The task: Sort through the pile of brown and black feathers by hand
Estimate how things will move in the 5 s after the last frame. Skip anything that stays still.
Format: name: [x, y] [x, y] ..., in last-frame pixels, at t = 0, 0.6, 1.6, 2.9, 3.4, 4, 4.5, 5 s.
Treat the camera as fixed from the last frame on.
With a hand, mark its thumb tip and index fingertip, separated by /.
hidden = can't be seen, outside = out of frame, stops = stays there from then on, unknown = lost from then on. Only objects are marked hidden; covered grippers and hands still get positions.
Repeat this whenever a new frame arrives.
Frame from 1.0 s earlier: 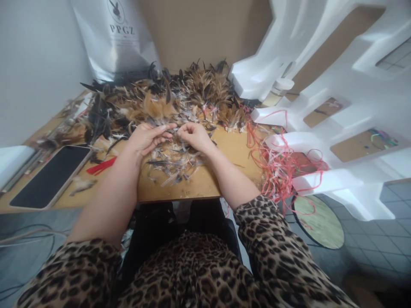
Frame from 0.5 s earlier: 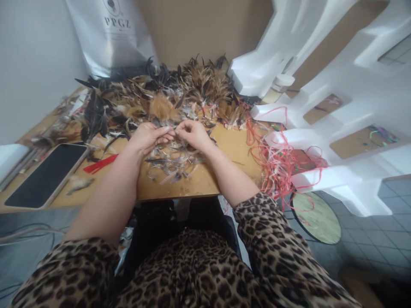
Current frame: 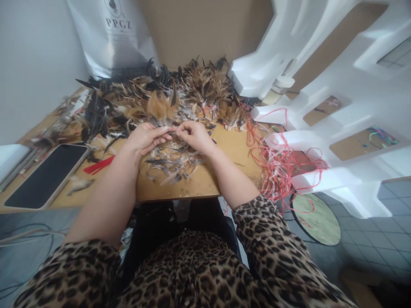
bundle of brown feathers: [164, 110] [167, 115] [176, 124] [181, 137] [177, 111] [183, 135] [175, 112] [177, 125]
left hand: [169, 129]/[171, 130] [174, 133]/[173, 136] [175, 143]/[174, 142] [176, 143]/[173, 150] [175, 128]/[176, 134] [175, 142]/[173, 149] [176, 130]/[176, 132] [172, 136]/[171, 142]
right hand: [178, 132]/[178, 135] [178, 131]/[177, 133] [170, 137]/[164, 134] [175, 135]/[177, 139] [179, 125]/[180, 129] [176, 133]/[176, 138] [176, 127]/[177, 129] [173, 134]/[174, 138]

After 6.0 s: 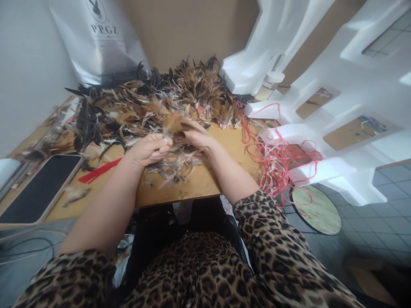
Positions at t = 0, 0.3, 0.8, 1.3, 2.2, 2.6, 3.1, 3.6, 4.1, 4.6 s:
bundle of brown feathers: [175, 126] [168, 116] [168, 113] [173, 111] [171, 114] [174, 115] [174, 110] [173, 111] [171, 111] [173, 115]
left hand: [173, 144]/[171, 147] [169, 136]/[164, 139] [171, 134]/[169, 138] [171, 130]/[170, 125] [171, 134]/[171, 131] [173, 133]/[169, 132] [166, 129]/[166, 130] [170, 129]/[167, 123] [170, 129]/[168, 128] [167, 130]/[164, 124]

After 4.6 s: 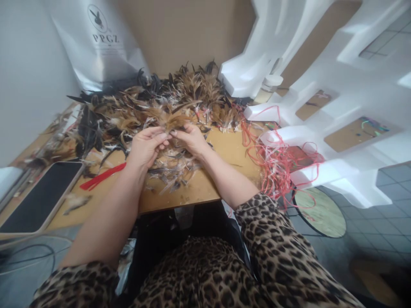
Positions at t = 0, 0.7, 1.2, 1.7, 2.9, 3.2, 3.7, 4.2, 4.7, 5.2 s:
bundle of brown feathers: [173, 121] [176, 132] [182, 135] [187, 141] stops
left hand: [168, 136]/[164, 129] [167, 136]/[165, 132] [170, 138]/[169, 136] [174, 144]/[175, 143] [172, 138]/[171, 143] [174, 141]/[168, 143] [175, 145]/[173, 143] [174, 146]/[172, 145] [174, 147]/[171, 145] [170, 146]/[167, 144]
right hand: [172, 132]/[171, 130] [169, 137]/[171, 140] [173, 131]/[173, 133] [176, 137]/[176, 139] [174, 140]/[175, 142] [173, 140]/[174, 142] [173, 140]/[175, 143] [171, 136]/[172, 140] [171, 140]/[173, 142] [170, 143]/[173, 144]

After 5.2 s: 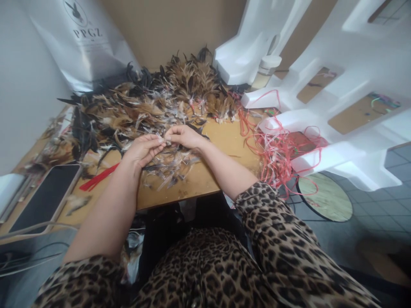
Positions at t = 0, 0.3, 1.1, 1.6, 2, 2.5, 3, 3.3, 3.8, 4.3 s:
bundle of brown feathers: [180, 137] [179, 137] [180, 138] [180, 137] [180, 135] [178, 128] [170, 129] [167, 129] [161, 122] [165, 119]
left hand: [164, 142]/[161, 140] [166, 144]/[162, 140] [164, 142]/[164, 136] [163, 140]/[163, 137] [163, 139]/[163, 136] [163, 135]/[159, 136] [161, 132]/[165, 133] [162, 134]/[163, 134] [170, 141]/[169, 142] [164, 137]/[164, 134]
right hand: [163, 138]/[167, 140] [165, 136]/[167, 139] [169, 140]/[168, 142] [168, 138]/[165, 139] [169, 137]/[167, 137] [173, 126]/[172, 125] [167, 129]/[165, 129] [166, 134]/[162, 135] [165, 133]/[168, 133] [166, 129]/[170, 132]

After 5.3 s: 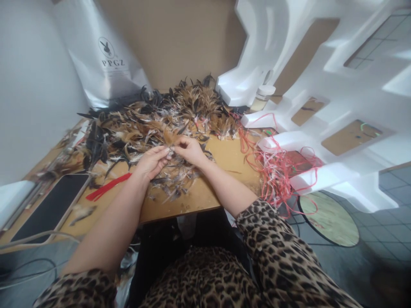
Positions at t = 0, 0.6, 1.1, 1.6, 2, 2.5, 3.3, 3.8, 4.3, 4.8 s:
bundle of brown feathers: [171, 139] [175, 140] [187, 128] [231, 125] [227, 126] [222, 122] stops
small brown feather: hidden hidden hidden hidden hidden hidden hidden [162, 175] [169, 157] [104, 137]
left hand: [171, 152]/[169, 150] [170, 148]/[166, 149] [168, 146]/[167, 144] [165, 145]/[166, 144] [162, 144]/[163, 143] [155, 142]/[156, 141] [151, 139]/[152, 139] [150, 139]/[151, 139] [149, 138]/[150, 139] [147, 140]/[147, 141]
right hand: [171, 148]/[174, 149] [169, 147]/[170, 149] [184, 136]/[187, 140] [234, 132]/[237, 133] [233, 130]/[234, 130] [231, 133]/[229, 134] [173, 157]/[173, 159] [170, 174]/[171, 177] [176, 158]/[176, 160] [111, 134]/[113, 137]

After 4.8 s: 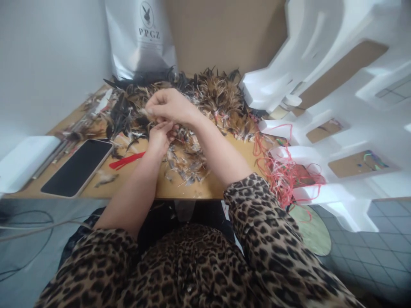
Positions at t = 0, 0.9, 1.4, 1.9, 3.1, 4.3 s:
left hand: [174, 123]/[173, 125] [180, 126]/[181, 125] [181, 127]/[182, 126] [184, 129]/[184, 128] [190, 134]/[191, 132] [172, 119]/[170, 121]
right hand: [151, 111]/[151, 114] [224, 133]/[222, 133] [224, 146]/[221, 144] [213, 143]/[216, 142] [214, 133]/[215, 137] [201, 129]/[201, 131]

